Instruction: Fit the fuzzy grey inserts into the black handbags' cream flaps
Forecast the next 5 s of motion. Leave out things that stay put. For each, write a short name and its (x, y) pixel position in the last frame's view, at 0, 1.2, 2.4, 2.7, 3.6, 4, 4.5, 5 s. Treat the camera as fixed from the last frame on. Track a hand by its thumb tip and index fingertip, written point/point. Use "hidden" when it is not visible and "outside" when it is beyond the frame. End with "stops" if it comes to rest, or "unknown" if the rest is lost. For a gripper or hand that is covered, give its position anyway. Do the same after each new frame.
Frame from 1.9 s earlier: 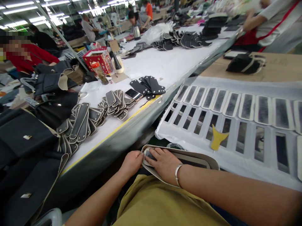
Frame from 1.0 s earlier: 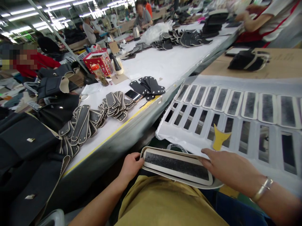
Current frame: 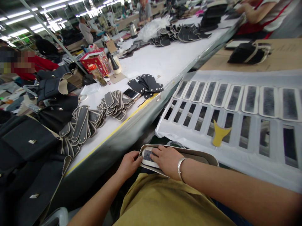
black handbag with cream flap: (180, 163) (180, 161) (180, 161) (178, 160) (170, 167) (169, 166) (170, 164) (168, 163)
fuzzy grey insert with cream border: (175, 162) (174, 161) (174, 161) (172, 160) (169, 162) stops
left hand: (143, 156)/(144, 158) (143, 154)/(140, 161) (144, 153)/(139, 154) (146, 152)/(140, 152) (147, 155)/(148, 148) (146, 155)/(148, 147) (147, 154)/(149, 147) (188, 183)/(197, 176)
right hand: (156, 163)/(151, 158) (156, 164)/(148, 156) (156, 163)/(148, 156) (156, 165)/(147, 155) (211, 170)/(211, 179) (205, 162)/(207, 173) (209, 166)/(209, 163) (209, 166)/(211, 178)

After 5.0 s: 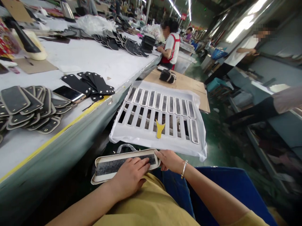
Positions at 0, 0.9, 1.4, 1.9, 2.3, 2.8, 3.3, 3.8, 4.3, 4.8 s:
black handbag with cream flap: (126, 166) (125, 167) (126, 166) (126, 166) (125, 165) (128, 166) (130, 165) (130, 158) (129, 169) (133, 170)
fuzzy grey insert with cream border: (126, 164) (125, 165) (126, 165) (126, 164) (126, 165) (128, 164) (130, 163) (131, 161) (130, 165) (133, 166)
left hand: (143, 176)/(149, 167) (145, 170)/(149, 166) (146, 172)/(150, 166) (147, 175)/(150, 166) (147, 174)/(151, 166) (86, 160)/(86, 162) (96, 166)/(90, 167) (99, 162)/(92, 167) (133, 157)/(136, 150) (142, 156)/(145, 157)
right hand: (156, 154)/(157, 163) (158, 160)/(158, 166) (157, 156)/(158, 166) (158, 156)/(159, 161) (153, 158)/(159, 161) (157, 153)/(159, 160) (151, 160)/(157, 163) (151, 157)/(156, 160) (152, 151)/(149, 150) (153, 153)/(153, 155)

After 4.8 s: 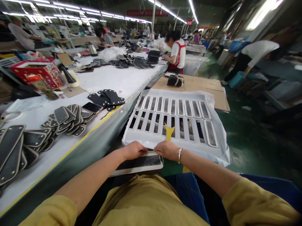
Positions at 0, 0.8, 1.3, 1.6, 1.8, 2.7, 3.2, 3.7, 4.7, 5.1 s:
black handbag with cream flap: (138, 166) (138, 164) (135, 163) (134, 163) (134, 163) (134, 161) (132, 162) (132, 160) (130, 160) (132, 158)
fuzzy grey insert with cream border: (138, 163) (138, 162) (135, 161) (134, 161) (134, 162) (134, 161) (132, 162) stops
left hand: (145, 154)/(149, 155) (148, 153)/(149, 153) (145, 150)/(145, 152) (138, 152)/(140, 152) (138, 153)/(140, 152) (124, 154)/(130, 152) (124, 155)/(130, 156) (112, 156)/(118, 153) (107, 158)/(115, 155) (110, 157)/(115, 155)
right hand: (156, 151)/(157, 154) (154, 149)/(157, 153) (152, 152)/(151, 152) (146, 152)/(146, 151) (145, 152)/(143, 152) (137, 152)/(134, 153) (129, 152)/(126, 156) (126, 151)/(123, 154) (110, 157)/(115, 158) (132, 154)/(128, 150)

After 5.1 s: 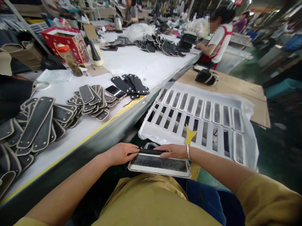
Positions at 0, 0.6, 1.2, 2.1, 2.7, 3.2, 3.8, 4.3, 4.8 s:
black handbag with cream flap: (159, 161) (158, 164) (161, 164) (161, 165) (160, 168) (160, 170) (157, 168) stops
left hand: (136, 154)/(140, 152) (175, 179)/(176, 178) (177, 179)/(178, 175) (173, 177)/(175, 171) (159, 173)/(157, 177) (147, 173)/(149, 165) (135, 170)/(136, 174) (130, 170)/(130, 171) (131, 165)/(131, 170)
right hand: (160, 156)/(153, 149) (189, 181)/(186, 178) (189, 180)/(186, 180) (187, 178)/(186, 170) (170, 190)/(172, 175) (158, 188)/(162, 172) (153, 183)/(152, 170) (136, 184)/(137, 165) (144, 180)/(144, 162)

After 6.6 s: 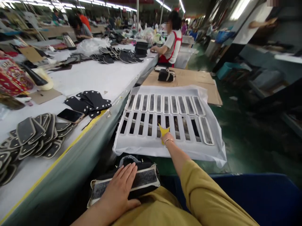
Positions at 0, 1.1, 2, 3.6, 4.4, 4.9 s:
black handbag with cream flap: (125, 182) (124, 180) (122, 179) (126, 181) (129, 175) (131, 175)
yellow Y-shaped tool: (164, 132) (169, 156) (165, 168) (163, 163) (163, 161) (165, 167)
left hand: (136, 199)/(136, 168) (146, 189)/(145, 170) (149, 156)/(158, 165) (149, 159)/(149, 171) (151, 160)/(149, 173) (152, 164)/(156, 170)
right hand: (162, 136)/(166, 135) (169, 148)/(162, 153) (156, 157)/(161, 166) (149, 156)/(155, 161) (149, 158)/(156, 161) (150, 162)/(156, 166)

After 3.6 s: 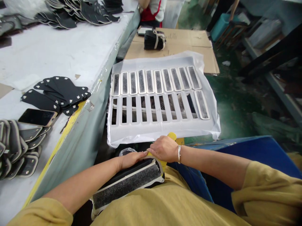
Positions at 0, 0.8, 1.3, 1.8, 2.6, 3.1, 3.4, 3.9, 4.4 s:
black handbag with cream flap: (127, 179) (129, 175) (131, 175) (128, 182) (131, 185) (128, 189) (127, 187) (126, 188) (125, 186)
yellow Y-shaped tool: (163, 153) (164, 151) (166, 156) (183, 160) (184, 190) (176, 186) (175, 184) (174, 183) (172, 182)
left hand: (147, 151)/(150, 162) (150, 154)/(151, 166) (152, 158)/(158, 161) (156, 174)/(154, 153) (158, 179)/(154, 155) (155, 179)/(159, 155) (150, 181)/(162, 160) (151, 173)/(162, 159) (152, 174)/(164, 163)
right hand: (148, 150)/(155, 151) (148, 152)/(156, 152) (150, 156)/(156, 156) (168, 152)/(174, 156) (179, 191)/(179, 185) (171, 187)/(172, 183) (169, 184)/(170, 182) (167, 182)/(167, 180) (166, 181)/(166, 179)

